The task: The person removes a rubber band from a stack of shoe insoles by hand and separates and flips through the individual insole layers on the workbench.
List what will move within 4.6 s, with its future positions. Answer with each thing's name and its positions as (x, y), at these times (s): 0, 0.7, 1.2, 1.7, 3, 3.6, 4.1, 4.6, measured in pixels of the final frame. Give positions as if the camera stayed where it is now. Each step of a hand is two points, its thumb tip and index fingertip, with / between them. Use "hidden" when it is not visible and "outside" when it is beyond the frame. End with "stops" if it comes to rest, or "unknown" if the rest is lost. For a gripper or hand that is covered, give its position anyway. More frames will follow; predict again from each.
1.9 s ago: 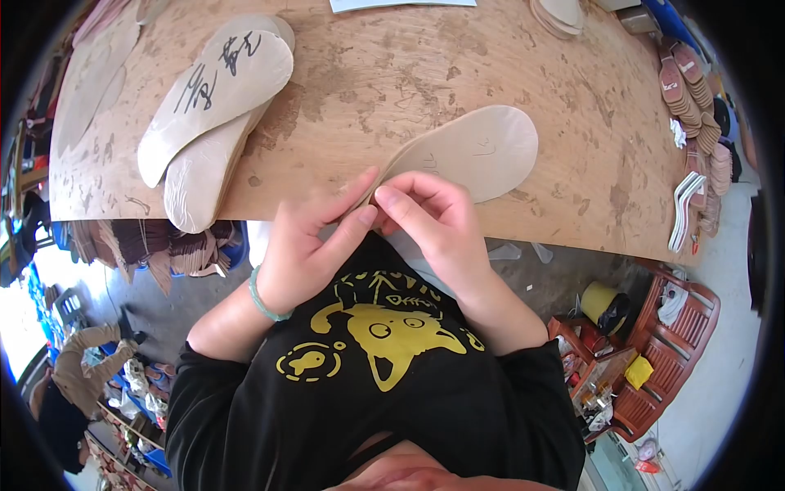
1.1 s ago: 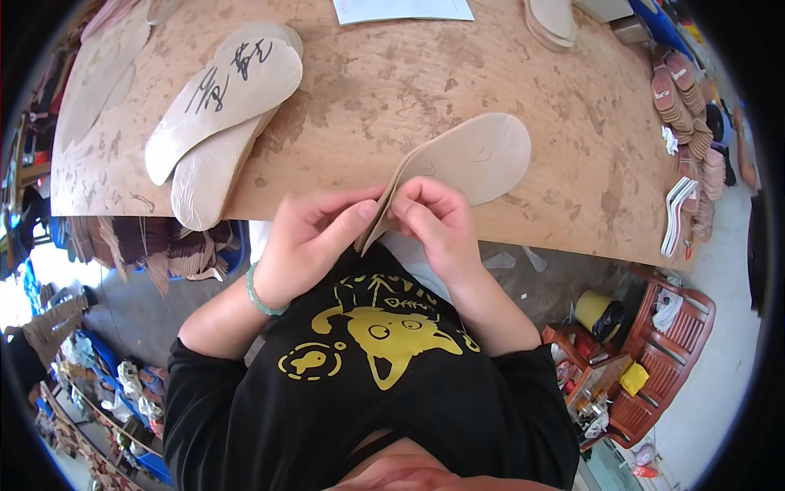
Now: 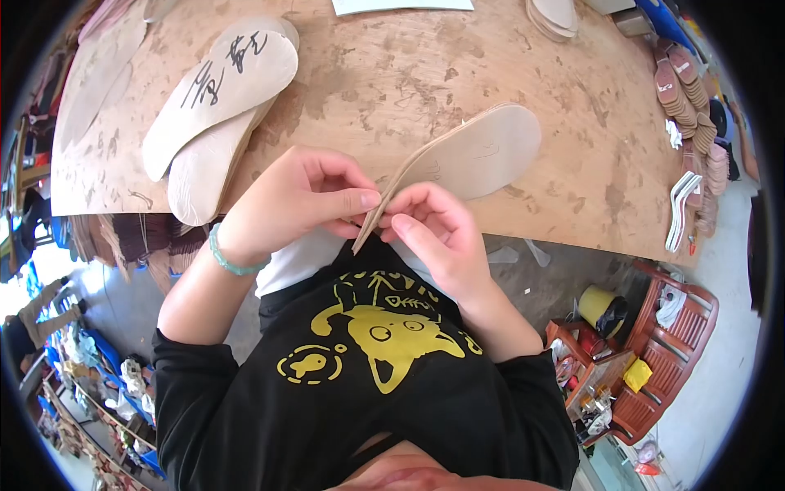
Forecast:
stack of beige insoles: (446, 161) (449, 185) (443, 171) (439, 170) (457, 192) (439, 176) (451, 189) (452, 191)
clear plastic film: (451, 163) (456, 187) (448, 173) (445, 172) hidden (443, 176) hidden hidden
left hand: (373, 197)/(376, 202) (370, 237)/(377, 232) (367, 235)/(374, 227) (369, 236)/(370, 233) (402, 271)/(401, 271) (392, 256)/(391, 253) (405, 276)/(404, 274) (403, 276)/(401, 273)
right hand: (395, 218)/(388, 214) (392, 245)/(388, 240) (388, 237)/(392, 234) (394, 240)/(388, 239) (419, 281)/(422, 280) (405, 271)/(406, 262) (423, 274)/(415, 277) (417, 282)/(426, 282)

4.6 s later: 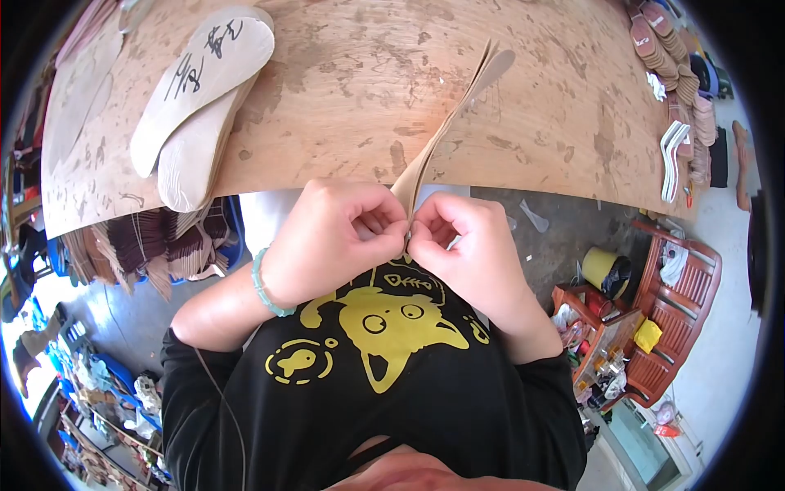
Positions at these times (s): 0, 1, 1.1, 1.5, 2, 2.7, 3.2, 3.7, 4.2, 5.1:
stack of beige insoles: (437, 139) (435, 142) (430, 143) (404, 120) (395, 124) (391, 124) (368, 116) (389, 101) (395, 112) (363, 148)
clear plastic film: hidden hidden hidden (407, 120) (396, 124) (391, 124) (368, 116) (391, 101) (403, 107) (607, 105)
left hand: (398, 228)/(396, 226) (387, 229)/(386, 225) (380, 219)/(379, 218) (353, 187)/(339, 190) (343, 191)/(335, 184) (348, 213)/(348, 204) (335, 195)/(332, 190) (352, 199)/(357, 194) (350, 195)/(357, 187) (303, 213)/(316, 180)
right hand: (413, 234)/(423, 233) (407, 237)/(414, 235) (403, 229)/(410, 230) (357, 196)/(365, 202) (364, 194)/(372, 197) (343, 215)/(374, 230) (395, 189)/(422, 201) (350, 220)/(377, 220) (426, 167)/(438, 176) (641, 102)/(650, 97)

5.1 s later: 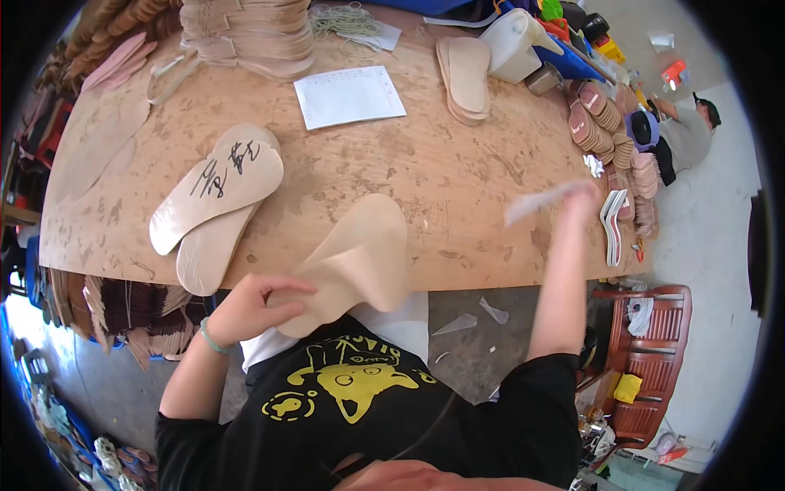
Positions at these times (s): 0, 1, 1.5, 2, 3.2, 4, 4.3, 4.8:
stack of beige insoles: (346, 264) (354, 272) (377, 240) (363, 246) (372, 240) (372, 237) (370, 240) (366, 243)
left hand: (301, 309)/(311, 285) (316, 304)/(327, 241) (324, 264)/(336, 228) (302, 241)/(307, 228) (326, 264)/(325, 259) (328, 265)/(324, 258) (311, 259)/(305, 256) (288, 254)/(283, 257)
right hand: (573, 189)/(582, 181) (432, 244)/(431, 204) (441, 260)/(462, 225) (423, 261)/(416, 240) (333, 277)/(345, 268) (343, 269)/(346, 267) (371, 256)/(363, 257) (442, 226)/(431, 210)

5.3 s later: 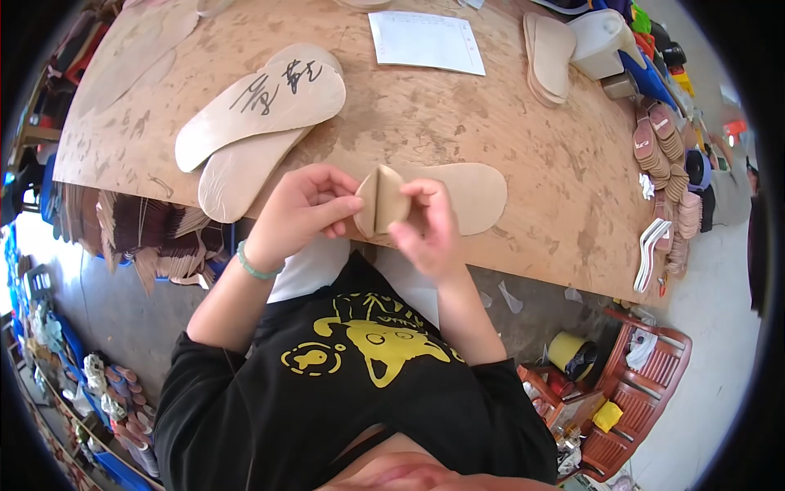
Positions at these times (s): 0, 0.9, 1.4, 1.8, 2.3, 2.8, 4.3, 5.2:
stack of beige insoles: (432, 196) (440, 197) (422, 199) (429, 195) (440, 193) (424, 196) (415, 205) (415, 205)
stack of beige insoles: (258, 103) (258, 103) (258, 103) (258, 103) (258, 103) (258, 103) (397, 270) (360, 197)
clear plastic film with black writing: (258, 101) (258, 101) (258, 101) (258, 101) (258, 101) (258, 101) hidden (367, 196)
left hand: (358, 200)/(356, 193) (375, 205)/(367, 197) (339, 199)/(342, 189) (338, 199)/(340, 195) (376, 209)/(379, 209) (333, 196)/(333, 200) (355, 299)/(388, 229) (345, 269)/(349, 165)
right hand: (409, 223)/(410, 197) (388, 215)/(393, 184) (497, 190)/(499, 176) (526, 203)/(529, 196) (377, 225)/(399, 213) (520, 199)/(506, 184) (412, 262)/(403, 257) (328, 286)/(348, 251)

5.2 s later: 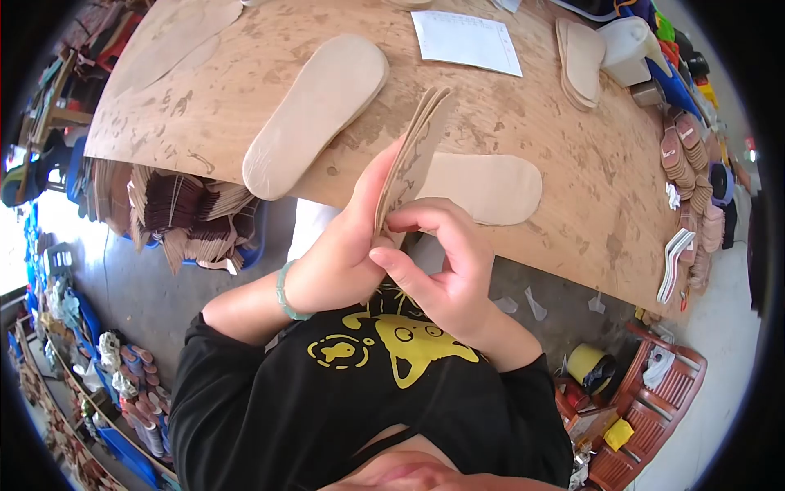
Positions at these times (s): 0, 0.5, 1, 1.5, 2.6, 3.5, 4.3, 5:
stack of beige insoles: (407, 178) (417, 160) (423, 167) (430, 177) (407, 221) (399, 242) (445, 258) (430, 251)
clear plastic film with black writing: (413, 178) hidden hidden hidden (401, 224) (397, 251) (440, 265) (427, 258)
left hand: (391, 244)/(404, 142) (391, 223)/(421, 140) (389, 225)/(423, 146) (387, 236)/(424, 153) (402, 198)/(412, 161) (403, 213)/(410, 181) (430, 226)/(435, 189) (430, 218)/(440, 188)
right hand: (376, 255)/(399, 222) (403, 236)/(412, 219) (413, 226)/(417, 225) (419, 217)/(436, 204) (448, 178)/(462, 164) (425, 218)/(432, 212) (469, 218)/(486, 214) (450, 223)/(460, 211)

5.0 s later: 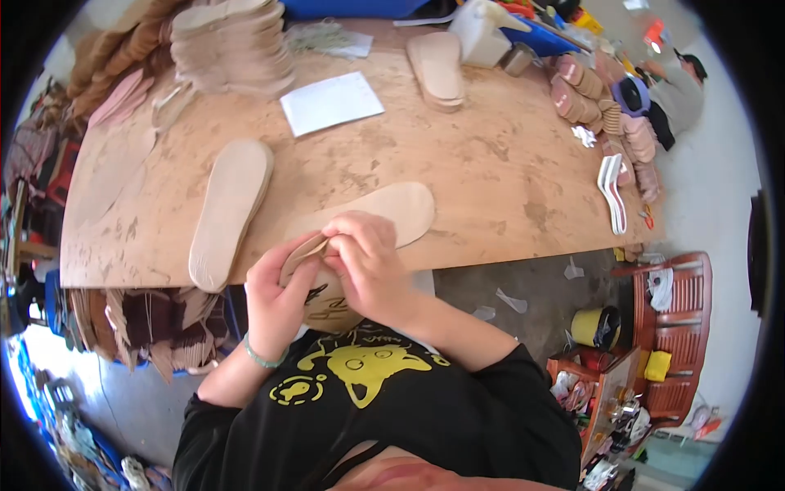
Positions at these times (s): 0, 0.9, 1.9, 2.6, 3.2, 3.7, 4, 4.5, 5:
stack of beige insoles: (321, 285) (309, 301) (264, 292) (334, 259) (469, 245) (460, 220) (455, 220) (454, 221) (456, 228)
clear plastic film with black writing: (321, 291) (310, 308) (434, 328) hidden hidden hidden hidden hidden hidden
left hand: (313, 261)/(315, 236) (310, 263)/(330, 267) (189, 258)/(193, 257) (269, 190)/(338, 182) (439, 268)/(447, 262) (433, 260)/(433, 250) (426, 267)/(422, 253) (422, 263)/(423, 254) (412, 254)/(415, 251)
right hand: (331, 259)/(330, 247) (327, 282)/(320, 273) (480, 336)/(482, 337) (373, 303)/(359, 246) (477, 242)/(493, 221) (432, 274)/(446, 261) (430, 276)/(437, 252) (444, 261)/(442, 252) (504, 234)/(499, 227)

